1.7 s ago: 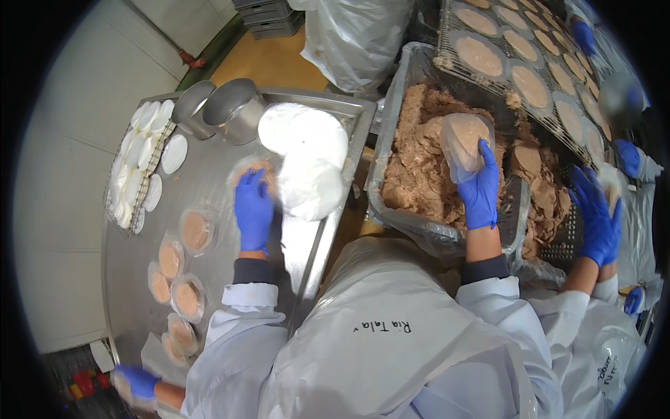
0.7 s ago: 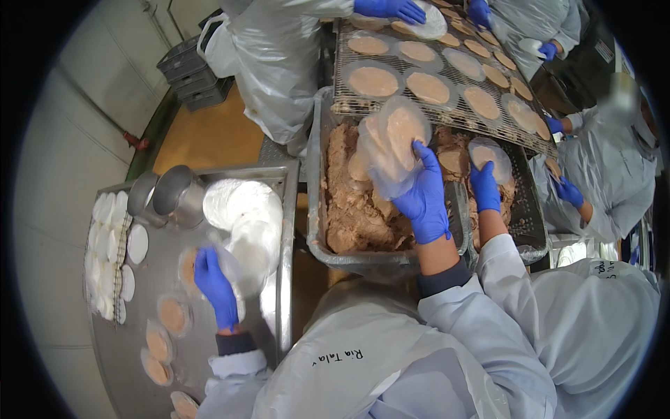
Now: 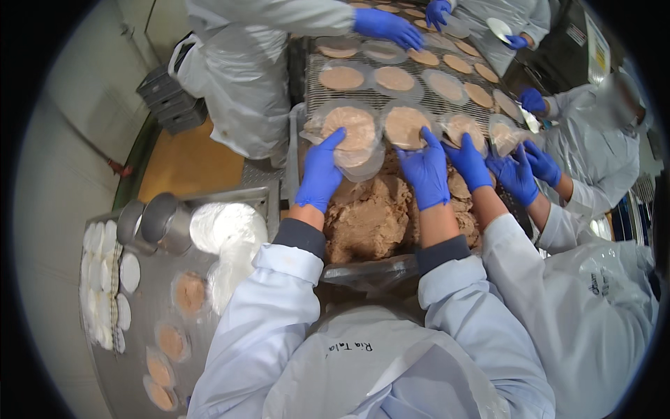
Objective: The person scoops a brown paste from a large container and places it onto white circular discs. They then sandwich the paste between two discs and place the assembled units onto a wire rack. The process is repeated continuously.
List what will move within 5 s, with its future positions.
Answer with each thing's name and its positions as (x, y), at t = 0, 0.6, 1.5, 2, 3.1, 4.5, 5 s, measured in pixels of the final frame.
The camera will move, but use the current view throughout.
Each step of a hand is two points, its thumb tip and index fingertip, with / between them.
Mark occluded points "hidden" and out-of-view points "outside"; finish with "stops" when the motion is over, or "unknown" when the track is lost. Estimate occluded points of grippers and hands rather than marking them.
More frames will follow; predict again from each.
patty stack with round liners: (351, 136) (195, 364) (195, 364) (195, 364) hidden hidden hidden
patty stack with round liners: (406, 126) (382, 158) (397, 128) (360, 152) (161, 351) (161, 351) hidden
patty stack with round liners: hidden hidden hidden hidden hidden (408, 138) (413, 124)
left hand: (340, 130)/(343, 125) (231, 271)/(235, 258) (329, 143)/(343, 135) (340, 128)/(352, 125) (151, 318)/(155, 307) (299, 166)/(299, 157) (312, 139)/(349, 129)
right hand: (424, 128)/(416, 121) (396, 161)/(384, 156) (411, 132)/(404, 118) (404, 126)/(412, 100) (353, 182)/(345, 166) (419, 128)/(403, 124) (426, 134)/(416, 120)

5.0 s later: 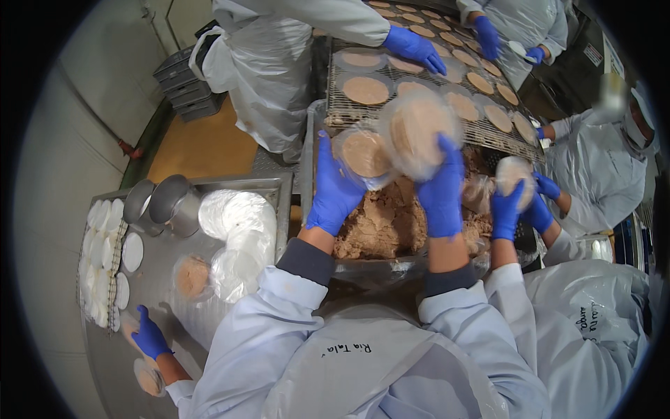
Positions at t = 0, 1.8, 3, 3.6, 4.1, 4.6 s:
patty stack with round liners: hidden (361, 123) (357, 149) (172, 308) (158, 349) hidden
patty stack with round liners: hidden hidden (422, 126) (387, 161) (405, 142) (438, 114)
left hand: (324, 139)/(360, 132) (353, 130)/(358, 123) (333, 129)/(357, 129) (197, 287)/(199, 275) (280, 189)/(283, 182) (323, 133)/(364, 130)
right hand: (433, 141)/(424, 128) (419, 138)/(407, 138) (428, 136)/(417, 132) (397, 161)/(391, 157) (433, 135)/(413, 125) (455, 125)/(444, 111)

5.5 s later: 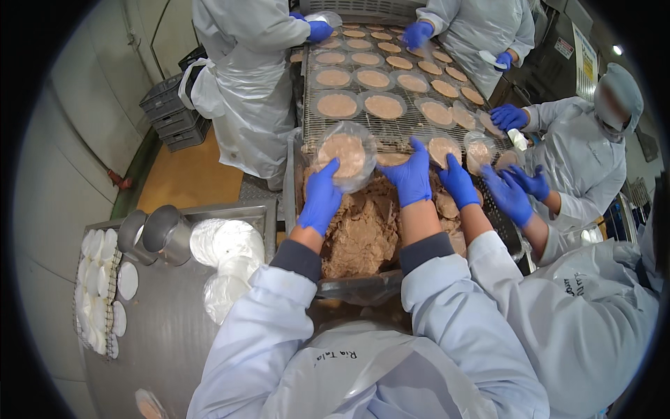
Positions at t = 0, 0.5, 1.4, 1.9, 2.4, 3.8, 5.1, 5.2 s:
patty stack with round liners: (345, 155) (257, 225) (165, 335) (165, 335) hidden hidden hidden hidden
patty stack with round liners: hidden hidden (355, 157) (338, 195) (335, 170) (174, 274) (158, 356) (158, 356)
patty stack with round liners: hidden hidden (382, 165) (394, 178) (396, 171) (371, 177) (439, 76) (306, 185)
left hand: (334, 161)/(339, 155) (255, 222)/(258, 212) (227, 265)/(230, 259) (326, 185)/(336, 182) (331, 178)/(329, 168) (167, 281)/(173, 267) (297, 172)/(309, 166) (289, 183)/(301, 177)
right hand: (407, 140)/(390, 140) (303, 189)/(289, 181) (402, 154)/(387, 143) (402, 180)/(398, 180) (398, 180)/(392, 181) (402, 171)/(398, 161) (441, 98)/(441, 92) (414, 132)/(414, 135)

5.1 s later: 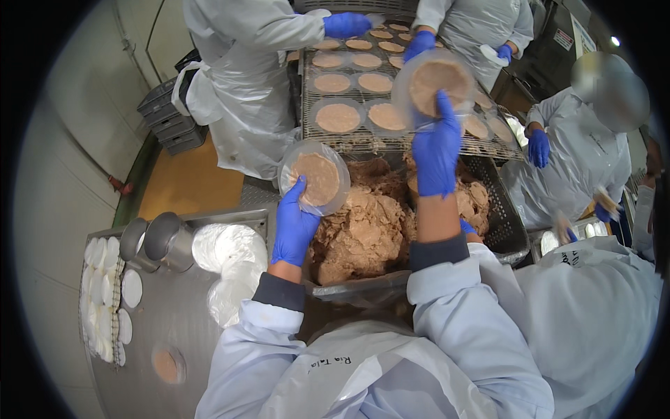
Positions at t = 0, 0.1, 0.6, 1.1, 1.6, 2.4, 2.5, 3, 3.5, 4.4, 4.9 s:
patty stack with round liners: (438, 86) (304, 191) (339, 161) (291, 190) (172, 384) (172, 384) hidden hidden hidden hidden hidden
patty stack with round liners: hidden hidden hidden hidden hidden (339, 187) (321, 193) (351, 144) (304, 192) (307, 190) (156, 375)
patty stack with round liners: hidden hidden hidden hidden hidden hidden hidden hidden hidden (407, 158) (328, 178)
left hand: (294, 177)/(306, 170) (287, 188)/(298, 181) (323, 149)/(334, 145) (289, 186)/(300, 172) (205, 328)/(192, 324) (326, 182)/(337, 177) (305, 187)/(317, 181) (344, 142)/(353, 138) (283, 185)/(297, 178) (334, 180)/(334, 174) (240, 297)/(240, 291)
right hand: (437, 96)/(437, 89) (411, 130)/(412, 133) (423, 146)/(407, 144) (323, 172)/(326, 157) (379, 141)/(372, 152) (413, 124)/(402, 124) (388, 149)/(377, 148) (428, 157)/(406, 152) (370, 111)/(405, 87) (420, 162)/(413, 153) (352, 171)/(343, 168)

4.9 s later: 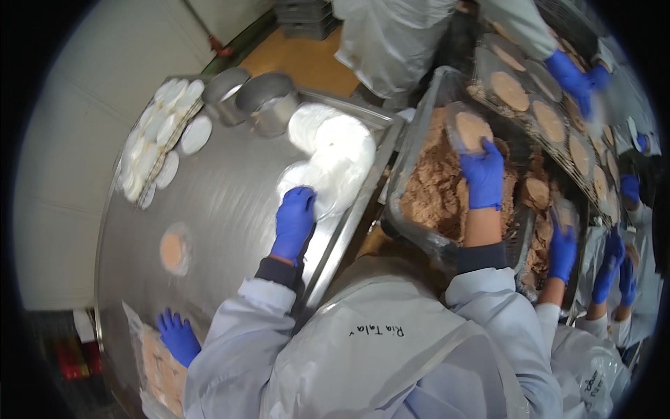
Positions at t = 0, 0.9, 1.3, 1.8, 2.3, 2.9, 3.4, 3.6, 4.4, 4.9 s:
patty stack with round liners: (471, 130) (595, 149) (493, 146) (509, 127) (275, 161) (203, 224) (162, 269) stops
patty stack with round liners: hidden hidden hidden hidden (513, 90) (511, 118) (448, 130) (460, 126) (519, 127) (514, 126)
left hand: (309, 200)/(312, 193) (502, 176)/(495, 119) (445, 110)/(470, 123) (479, 117)/(481, 115) (265, 174)/(264, 160) (494, 110)/(496, 108) (423, 119)/(435, 121) (430, 105)/(446, 111) (478, 106)/(486, 115) (481, 99)/(491, 106)
right hand: (482, 136)/(472, 128) (580, 163)/(574, 141) (533, 146)/(526, 140) (544, 161)/(543, 157) (475, 134)/(453, 122) (551, 160)/(542, 152) (541, 146)/(533, 138) (534, 126)/(554, 116) (470, 146)/(483, 126) (553, 170)/(540, 163)

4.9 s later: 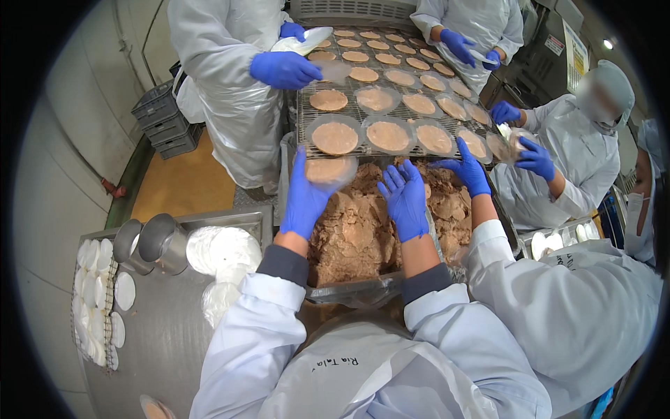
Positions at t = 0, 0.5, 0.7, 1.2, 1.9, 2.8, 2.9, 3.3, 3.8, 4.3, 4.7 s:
patty stack with round liners: (328, 170) (270, 223) (188, 335) (166, 403) stops
patty stack with round liners: (387, 135) (375, 175) (354, 192) (350, 173) (348, 143) (311, 194) (295, 196) (173, 329) (175, 394) stops
patty stack with round liners: hidden hidden hidden hidden hidden hidden hidden (320, 147) (320, 147) (324, 195) (304, 177)
left hand: (309, 156)/(326, 152) (279, 217)/(285, 208) (186, 331)/(190, 320) (235, 231)/(238, 222) (299, 162)/(333, 152) (303, 181)/(316, 172) (296, 183)/(310, 172) (185, 331)/(184, 319) (292, 169)/(305, 161) (307, 186)/(323, 182) (287, 164)/(305, 159)
right hand: (409, 163)/(400, 164) (404, 165)/(394, 158) (377, 181)/(368, 175) (384, 154)/(366, 151) (369, 148)/(373, 135) (357, 160)/(357, 137) (338, 178)/(334, 155) (321, 167)/(315, 166) (399, 144)/(384, 142) (408, 127)/(399, 126) (402, 142)/(387, 136)

